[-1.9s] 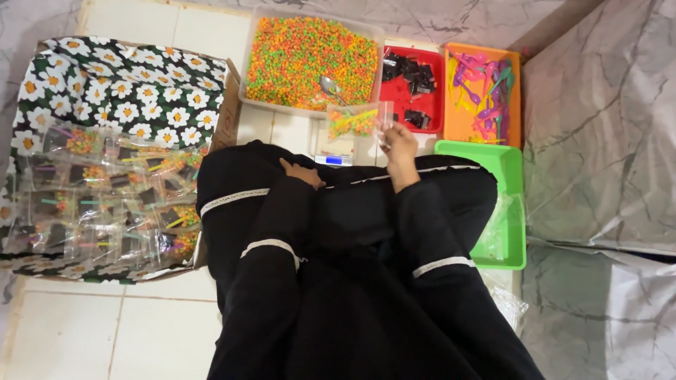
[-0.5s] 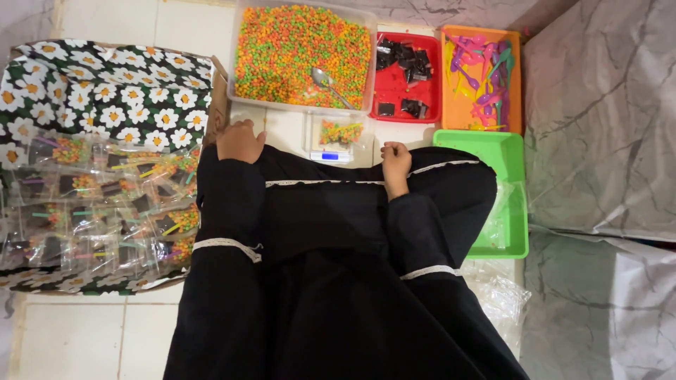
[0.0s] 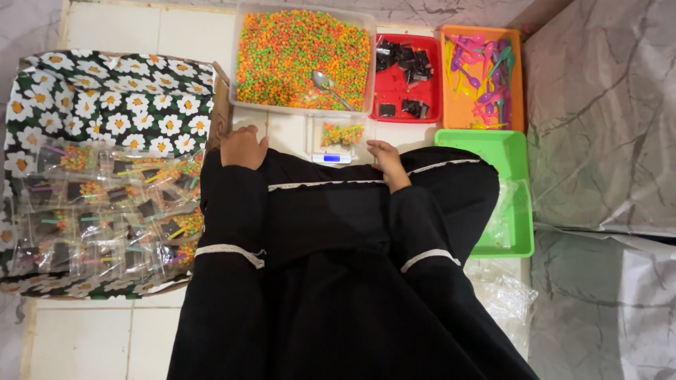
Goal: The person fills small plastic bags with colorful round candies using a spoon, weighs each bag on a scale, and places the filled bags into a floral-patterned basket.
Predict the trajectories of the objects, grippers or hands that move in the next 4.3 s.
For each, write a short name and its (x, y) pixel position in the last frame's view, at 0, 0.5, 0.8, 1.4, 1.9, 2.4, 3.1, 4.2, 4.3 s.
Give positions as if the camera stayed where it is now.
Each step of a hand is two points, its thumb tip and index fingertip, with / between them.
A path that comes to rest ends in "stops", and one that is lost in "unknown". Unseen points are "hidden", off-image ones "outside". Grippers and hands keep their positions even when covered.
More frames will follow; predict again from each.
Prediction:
clear bag of candies: (343, 134) (360, 122) (359, 132) (297, 105) (305, 105) (309, 110) (310, 111) (339, 134) (338, 135)
small dark packet: (387, 110) (387, 110) (387, 110) (387, 110) (381, 112) (383, 115) (380, 122) (365, 130) (363, 131)
left hand: (266, 139)/(255, 133) (309, 145)/(303, 124) (362, 156)/(357, 111) (311, 122)/(287, 82) (322, 115)/(295, 81) (323, 119)/(298, 83) (327, 124)/(300, 83) (340, 152)/(340, 111) (340, 154)/(341, 113)
right hand: (369, 147)/(368, 141) (380, 141)/(379, 134) (378, 146)/(374, 140) (405, 116)/(405, 119) (384, 117)/(386, 107) (380, 123)/(384, 113) (379, 129)/(384, 131) (370, 126)/(369, 119) (366, 130)/(365, 121)

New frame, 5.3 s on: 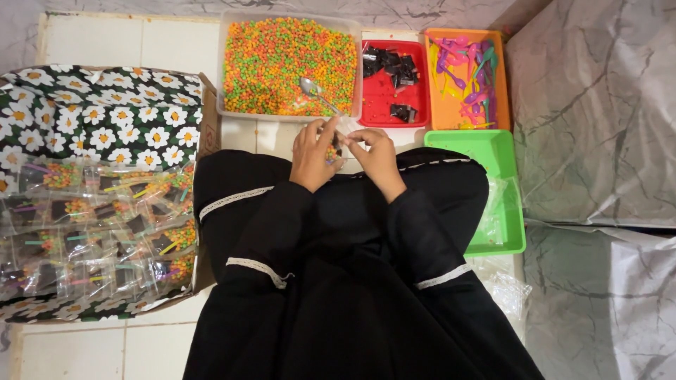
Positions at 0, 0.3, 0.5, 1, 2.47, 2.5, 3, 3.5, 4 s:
clear bag of candies: (335, 150) (340, 144) (339, 151) (336, 153) (342, 157) (341, 157) (329, 154) (123, 168) (96, 176)
small dark packet: (337, 144) (346, 145) (348, 148) (348, 147) (348, 145) (346, 144) (337, 139) (102, 177) hidden
left hand: (343, 162)/(337, 118) (352, 167)/(338, 114) (347, 141)/(337, 116) (344, 125)/(342, 123) (343, 129)/(341, 130) (339, 127)/(338, 129) (338, 126)/(333, 120) (96, 194)/(90, 192) (62, 198)/(69, 187)
right hand: (346, 142)/(348, 136) (354, 136)/(357, 130) (355, 136)/(355, 130) (357, 143)/(359, 141) (364, 139)/(373, 116) (365, 140)/(374, 116) (371, 126)/(373, 111) (395, 139)/(395, 135) (388, 140)/(392, 143)

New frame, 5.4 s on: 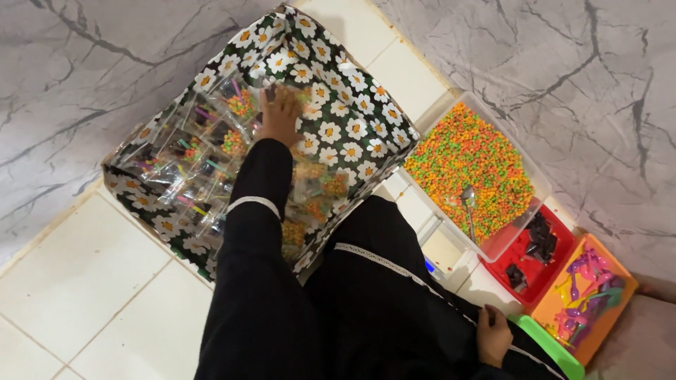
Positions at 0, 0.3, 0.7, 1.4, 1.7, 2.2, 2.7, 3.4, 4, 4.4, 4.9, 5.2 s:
clear bag of candies: (293, 99) (282, 97) stops
clear plastic bag: hidden hidden hidden hidden hidden hidden outside outside (546, 359) (531, 369) stops
left hand: (309, 138)/(300, 99) (291, 118)/(286, 93) (289, 112)/(284, 95) (328, 198)/(313, 162) (361, 187)/(361, 168) (380, 202)/(367, 191) (377, 199)/(365, 189) (378, 200)/(365, 190) outside/(571, 343) outside/(570, 358) (504, 366)/(559, 343) (503, 370)/(567, 347)
right hand: (484, 310)/(488, 304) (482, 307)/(486, 302) (484, 304)/(488, 300) (484, 306)/(490, 301) (530, 347)/(535, 343) outside outside outside outside (558, 362)/(560, 361) (545, 376)/(558, 379) outside

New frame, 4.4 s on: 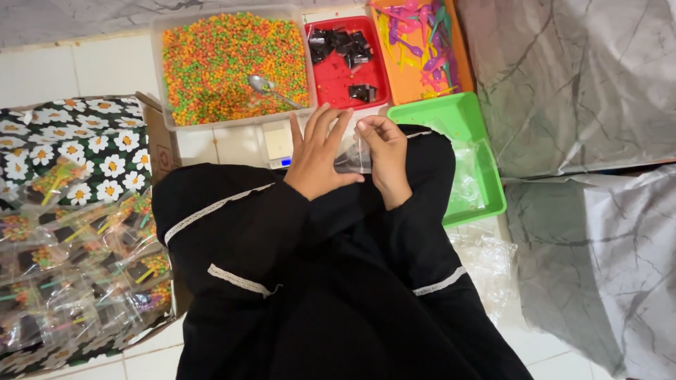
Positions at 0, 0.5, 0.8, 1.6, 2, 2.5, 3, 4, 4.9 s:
clear plastic bag: (351, 148) (342, 145) (340, 146) (274, 105) (241, 101) (253, 99) (255, 100) (258, 106) (285, 132)
yellow plastic spoon: hidden hidden hidden hidden (409, 76) (407, 70) (407, 74) (397, 75) (291, 140)
left hand: (360, 183)/(350, 112) (345, 166)/(335, 111) (347, 169)/(340, 108) (307, 125)/(279, 83) (264, 115)/(222, 81) (276, 114)/(237, 78) (277, 117)/(240, 81) (279, 116)/(252, 88) (312, 148)/(287, 102)
right hand: (358, 122)/(362, 120) (348, 143)/(353, 136) (350, 146)/(349, 144) (413, 96)/(409, 101) (404, 88)/(405, 87) (399, 76)/(400, 80) (405, 77)/(406, 79) (420, 79)/(418, 77) (299, 128)/(301, 125)

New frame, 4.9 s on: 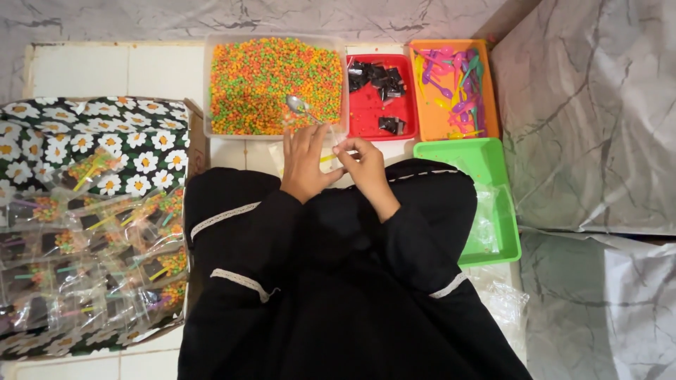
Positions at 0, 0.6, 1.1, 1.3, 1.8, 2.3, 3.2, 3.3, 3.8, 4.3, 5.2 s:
clear plastic bag: (322, 151) (267, 125) (239, 121) (242, 116) (244, 114) (246, 114) (275, 98) (276, 95) (240, 94) (247, 101) (260, 113)
yellow plastic spoon: (326, 158) (266, 130) (242, 130) (241, 123) (244, 120) (244, 120) (272, 102) (272, 101) (240, 98) hidden hidden
metal spoon: (302, 109) (302, 109) (305, 110) (306, 112) (301, 99) (290, 114) (300, 82) (296, 78) (336, 75) (313, 107) (305, 96)
left hand: (345, 169)/(329, 123) (294, 141)/(257, 104) (265, 129)/(222, 101) (261, 123)/(225, 97) (262, 120)/(226, 95) (269, 122)/(227, 95) (295, 115)/(268, 79) (293, 111)/(267, 76) (258, 93)/(230, 75) (266, 107)/(229, 84) (278, 121)/(253, 95)
right hand: (336, 149)/(338, 146) (353, 140)/(351, 138) (333, 128)/(332, 126) (324, 135)/(329, 132) (321, 112)/(321, 110) (305, 108)/(303, 113) (333, 68)/(333, 74) (322, 70)/(321, 74) (363, 78)/(357, 80) (334, 107)/(333, 110) (341, 90)/(340, 95)

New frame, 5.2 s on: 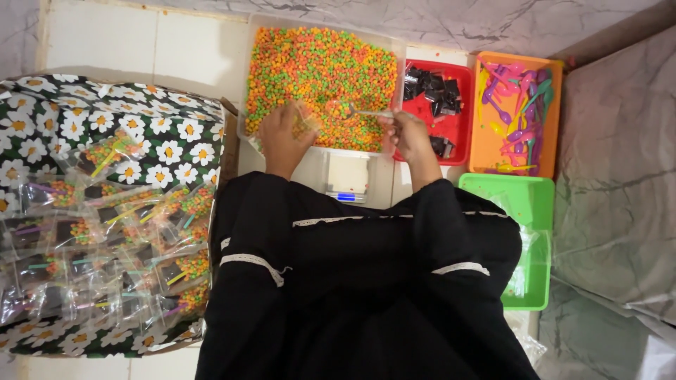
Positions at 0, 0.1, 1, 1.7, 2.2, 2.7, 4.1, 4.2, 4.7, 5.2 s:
clear plastic bag: (300, 122) (301, 123) (278, 114) (280, 114) (293, 121) (296, 126) (301, 128) (303, 128) (305, 129) (289, 124)
metal spoon: (353, 111) (352, 109) (366, 95) (328, 129) (343, 112) (321, 112) (351, 112) (345, 115) (338, 117) (364, 126)
left hand: (317, 133)/(296, 103) (317, 134)/(297, 105) (286, 115)/(260, 93) (301, 117)/(256, 91) (308, 128)/(281, 101) (317, 139)/(290, 112) (320, 142)/(289, 107) (321, 144)/(292, 107) (324, 144)/(290, 105) (310, 130)/(269, 103)
right hand: (394, 107)/(391, 112) (395, 104)/(392, 109) (398, 104)/(396, 103) (351, 127)/(350, 128) (380, 112)/(380, 115) (356, 115)/(355, 110) (390, 118)/(390, 119) (385, 118)/(384, 118) (378, 120)/(376, 118) (389, 134)/(388, 136)

